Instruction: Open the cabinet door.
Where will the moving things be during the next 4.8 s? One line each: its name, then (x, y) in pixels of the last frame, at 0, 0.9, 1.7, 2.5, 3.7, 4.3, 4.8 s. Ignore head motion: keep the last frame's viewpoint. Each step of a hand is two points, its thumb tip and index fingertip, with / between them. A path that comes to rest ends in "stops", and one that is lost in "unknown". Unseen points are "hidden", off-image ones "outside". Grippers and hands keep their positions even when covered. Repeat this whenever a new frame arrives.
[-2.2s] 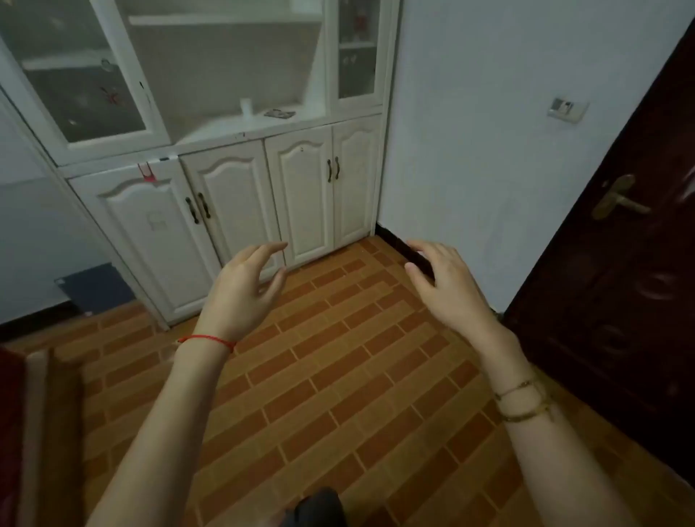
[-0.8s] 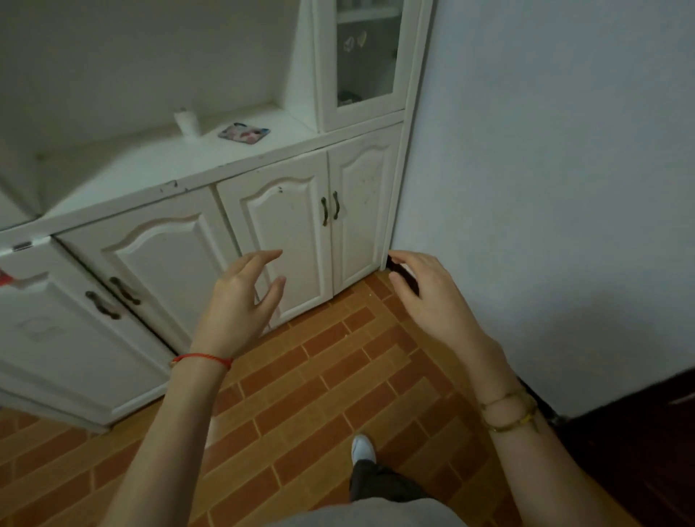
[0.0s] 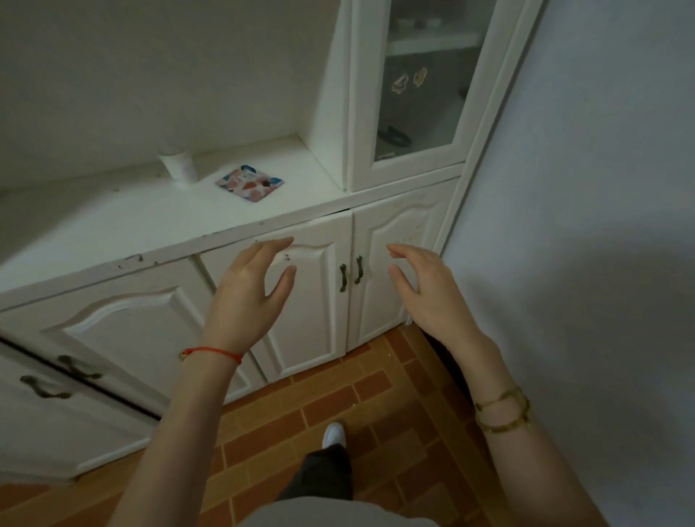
white glass-paneled cabinet door: (427, 78) (427, 78) (427, 78) outside outside outside outside
left hand: (293, 269)/(291, 241) (321, 143)/(319, 120) outside outside outside outside outside
right hand: (392, 266)/(388, 246) (378, 145)/(377, 129) outside outside outside outside outside

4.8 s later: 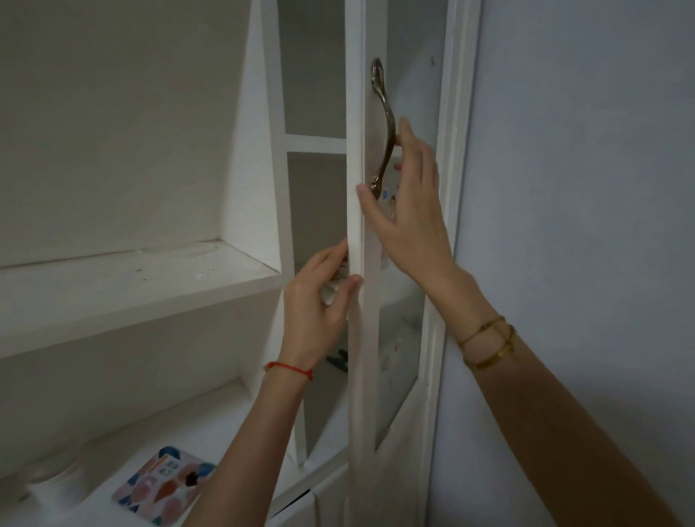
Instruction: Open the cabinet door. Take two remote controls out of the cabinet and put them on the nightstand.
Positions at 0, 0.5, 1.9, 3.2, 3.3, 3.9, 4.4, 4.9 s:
white glass-paneled cabinet door: (404, 234) (449, 235) (538, 214) (534, 231) stops
left hand: (358, 273)/(349, 237) (447, 289)/(431, 246) (666, 295)/(648, 241) (531, 295)/(505, 259) (492, 299)/(468, 266) (363, 290)/(341, 268) (353, 278)/(326, 277) (358, 276)/(343, 280)
right hand: (360, 181)/(398, 128) (454, 187)/(501, 121) outside (548, 234)/(541, 206) (510, 243)/(501, 219) (381, 269)/(381, 257) (352, 273)/(360, 272) (349, 280)/(357, 279)

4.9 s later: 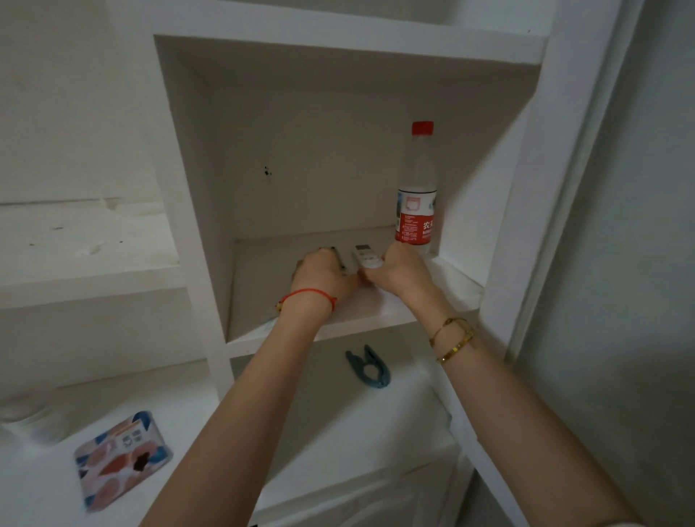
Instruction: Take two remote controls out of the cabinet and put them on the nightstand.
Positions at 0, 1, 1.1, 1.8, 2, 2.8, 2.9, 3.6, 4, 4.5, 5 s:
TV remote with colorful buttons: (337, 262) (334, 324) (327, 353) outside outside hidden hidden hidden hidden hidden hidden
white remote with display: (369, 260) (393, 307) (392, 325) (292, 503) outside hidden hidden hidden hidden hidden hidden
left hand: (365, 271)/(348, 272) (345, 350)/(334, 342) (339, 384)/(320, 350) outside outside unknown
right hand: (359, 273)/(376, 272) (386, 327)/(402, 314) (389, 349)/(401, 336) outside/(303, 478) outside unknown

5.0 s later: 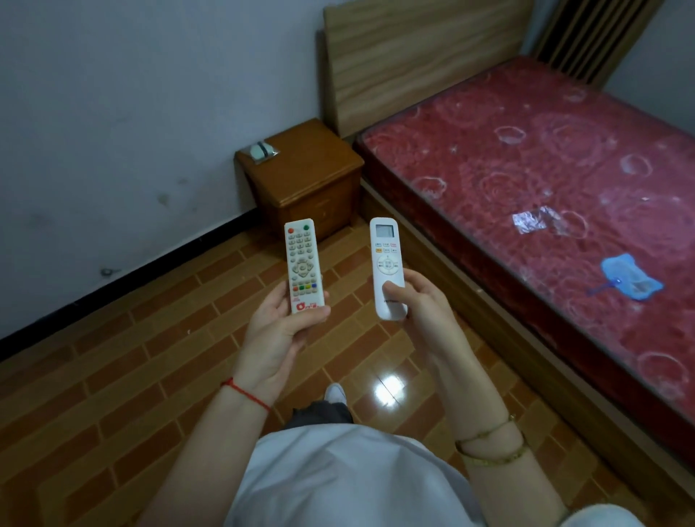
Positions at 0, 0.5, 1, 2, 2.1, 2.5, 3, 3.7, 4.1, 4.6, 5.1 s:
TV remote with colorful buttons: (304, 267) (302, 168) (310, 105) (263, 120) (262, 128) (271, 159) (273, 176) (277, 184) stops
white remote with display: (388, 268) (359, 175) (348, 110) (288, 121) (286, 129) (285, 161) (285, 180) stops
left hand: (328, 315)/(310, 274) (324, 181)/(301, 166) (335, 99)/(317, 100) (279, 110)/(263, 118) (276, 118)/(261, 126) (279, 152)/(268, 158) (282, 170)/(271, 175) (283, 181)/(275, 181) (283, 180)/(273, 180) (265, 142)/(257, 142) (247, 67)/(232, 64)
right hand: (381, 287)/(384, 269) (354, 172)/(357, 168) (350, 98)/(349, 100) (287, 108)/(290, 112) (284, 115)/(287, 119) (285, 150)/(287, 152) (287, 169)/(288, 170) (289, 175)/(289, 170) (289, 174)/(291, 172) (284, 132)/(284, 130) (275, 58)/(270, 52)

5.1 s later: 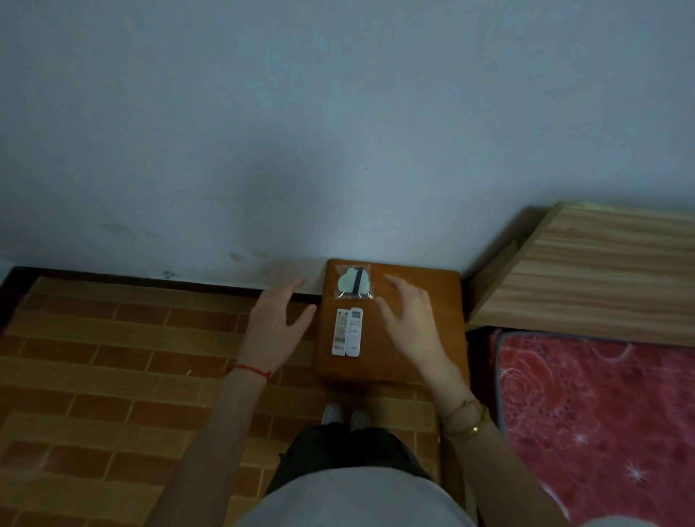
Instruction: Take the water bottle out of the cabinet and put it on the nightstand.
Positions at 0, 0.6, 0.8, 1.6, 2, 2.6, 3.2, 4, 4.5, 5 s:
left hand: (314, 304)/(305, 275) (196, 349)/(178, 315) (103, 404)/(74, 370) outside outside unknown
right hand: (380, 297)/(387, 272) (295, 307)/(301, 277) (208, 329)/(211, 299) outside outside unknown

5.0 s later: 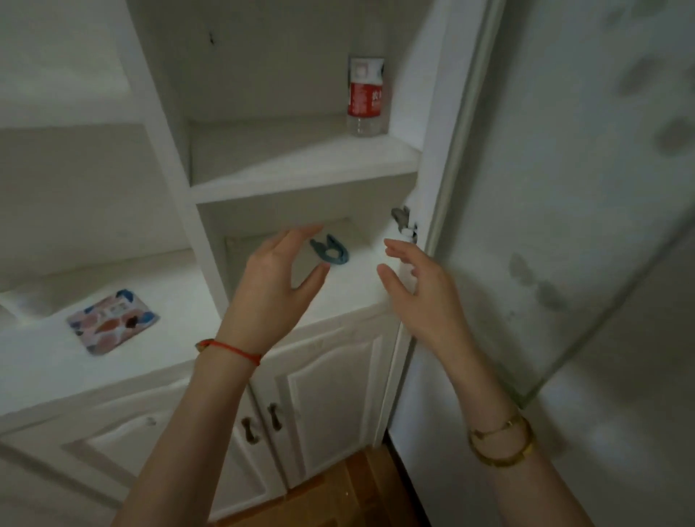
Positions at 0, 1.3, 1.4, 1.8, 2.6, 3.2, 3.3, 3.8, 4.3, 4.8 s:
water bottle with red cap: (366, 70) (362, 52) (363, 51) (356, 45) (275, 86) (57, 310) outside hidden hidden hidden
left hand: (324, 267)/(320, 229) (336, 122)/(326, 95) (338, 120)/(326, 94) (333, 110)/(320, 100) (258, 189)/(249, 180) (91, 420)/(73, 401) (41, 498)/(24, 475) outside unknown
right hand: (382, 266)/(385, 242) (351, 73)/(378, 76) (352, 72)/(377, 74) (344, 68)/(358, 69) (262, 127)/(278, 108) (64, 355)/(86, 294) (5, 434)/(31, 358) unknown

